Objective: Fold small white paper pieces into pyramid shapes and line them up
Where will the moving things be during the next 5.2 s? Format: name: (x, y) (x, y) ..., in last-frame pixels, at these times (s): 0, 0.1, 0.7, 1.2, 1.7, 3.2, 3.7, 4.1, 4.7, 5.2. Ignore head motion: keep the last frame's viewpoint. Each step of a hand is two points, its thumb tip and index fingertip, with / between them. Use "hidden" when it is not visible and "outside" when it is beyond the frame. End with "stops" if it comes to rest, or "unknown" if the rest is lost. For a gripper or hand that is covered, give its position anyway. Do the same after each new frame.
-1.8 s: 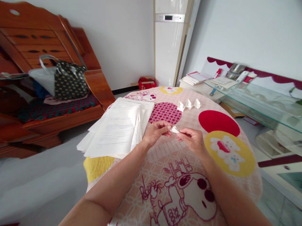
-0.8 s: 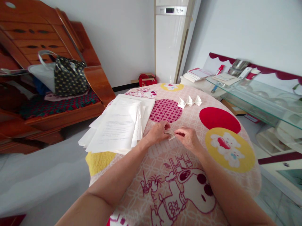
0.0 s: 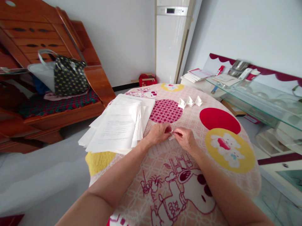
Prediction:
small folded white paper piece: (172, 136) (172, 136) (173, 135) (170, 134) (169, 134) (173, 127) (171, 132) (172, 135) (173, 134) (175, 136)
left hand: (169, 134)/(170, 132) (170, 134)/(170, 132) (168, 132)/(170, 133) (163, 130)/(166, 131) (164, 132)/(168, 132) (168, 129)/(169, 126) (165, 133)/(170, 130) (165, 134)/(171, 130) (169, 134)/(172, 135) (169, 134)/(170, 135)
right hand: (175, 134)/(174, 137) (176, 134)/(175, 138) (177, 134)/(176, 136) (177, 134)/(174, 135) (173, 133)/(173, 134) (176, 131)/(172, 133) (176, 131)/(174, 134) (174, 135)/(173, 136) (176, 135)/(174, 135) (182, 136)/(176, 136)

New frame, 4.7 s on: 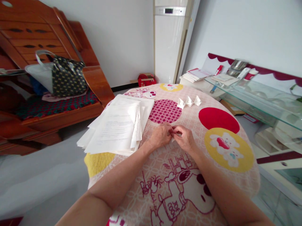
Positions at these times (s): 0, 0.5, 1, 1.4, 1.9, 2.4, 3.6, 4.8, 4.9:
small folded white paper piece: (172, 134) (174, 136) (174, 136) (174, 137) (174, 137) (174, 137) (175, 127) (176, 133) (176, 133)
left hand: (169, 134)/(172, 135) (169, 135)/(170, 135) (168, 134)/(170, 135) (168, 134)/(169, 134) (168, 134)/(169, 134) (168, 134)/(169, 134) (169, 129)/(171, 130) (169, 121)/(168, 125) (173, 125)/(170, 127)
right hand: (175, 135)/(174, 135) (181, 136)/(175, 136) (179, 134)/(176, 137) (180, 136)/(176, 138) (179, 135)/(174, 134) (180, 136)/(176, 137) (181, 129)/(180, 131) (188, 129)/(182, 127) (188, 131)/(181, 128)

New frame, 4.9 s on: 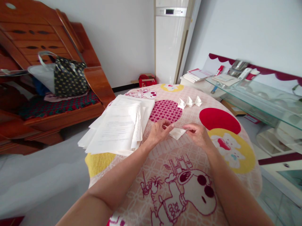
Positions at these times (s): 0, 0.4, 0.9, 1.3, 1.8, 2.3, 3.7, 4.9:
small folded white paper piece: (177, 133) (177, 133) (208, 105) (208, 101) stops
large white printed paper sheet: (114, 129) (114, 129) (114, 129) (114, 129) (114, 129) (114, 129) (114, 130) (119, 124)
left hand: (173, 125)/(170, 127) (171, 133)/(172, 129) (168, 132)/(170, 127) (168, 133)/(171, 130) (168, 134)/(172, 130) (169, 132)/(171, 132) (126, 152)/(133, 131) (143, 131)/(142, 121)
right hand: (188, 131)/(182, 129) (185, 132)/(179, 133) (212, 111)/(208, 111) (213, 106)/(210, 106) (212, 105)/(209, 105) (190, 120)/(188, 119) (176, 134)/(175, 138) (176, 134)/(175, 137)

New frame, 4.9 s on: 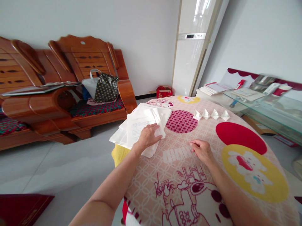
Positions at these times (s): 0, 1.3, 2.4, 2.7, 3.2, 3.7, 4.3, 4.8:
small white printed paper sheet: hidden hidden (152, 138) (152, 136) (172, 133) (186, 152) (199, 129) (196, 139)
left hand: (159, 136)/(159, 127) (157, 136)/(159, 126) (156, 136)/(159, 129) (150, 131)/(154, 124) (184, 150)/(192, 143) (179, 134)/(181, 134) (183, 132)/(183, 132) (179, 132)/(178, 116)
right hand: (190, 143)/(189, 147) (190, 143)/(189, 147) (190, 143)/(189, 147) (190, 143)/(189, 147) (189, 146)/(187, 138) (202, 154)/(199, 156) (208, 139)/(208, 142) (211, 137)/(212, 143)

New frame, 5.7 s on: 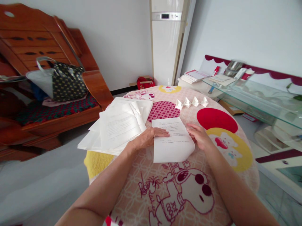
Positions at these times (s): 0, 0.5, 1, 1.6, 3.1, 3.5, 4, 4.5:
small white printed paper sheet: (172, 140) (170, 128) (172, 132) stops
left hand: (165, 142)/(171, 138) (165, 137)/(169, 136) (163, 132)/(162, 129) (157, 132)/(154, 117) (153, 130)/(149, 114) (153, 130)/(149, 114) (154, 131)/(155, 122) (158, 133)/(169, 131)
right hand: (186, 129)/(185, 124) (187, 133)/(187, 131) (186, 138)/(186, 138) (186, 136)/(183, 132) stops

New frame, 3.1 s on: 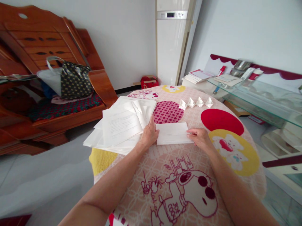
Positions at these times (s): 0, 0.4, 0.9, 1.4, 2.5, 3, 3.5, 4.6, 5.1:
left hand: (156, 130)/(152, 114) (156, 130)/(152, 113) (157, 130)/(158, 122) (161, 133)/(172, 131) (168, 142)/(175, 139) (169, 142)/(175, 137) (168, 142)/(176, 141) (153, 142)/(158, 148) (160, 147)/(168, 144)
right hand: (188, 135)/(186, 132) (188, 135)/(186, 132) (188, 135)/(186, 132) (188, 135)/(185, 133) (177, 142)/(175, 144) (191, 144)/(189, 146) (180, 142)/(179, 143) stops

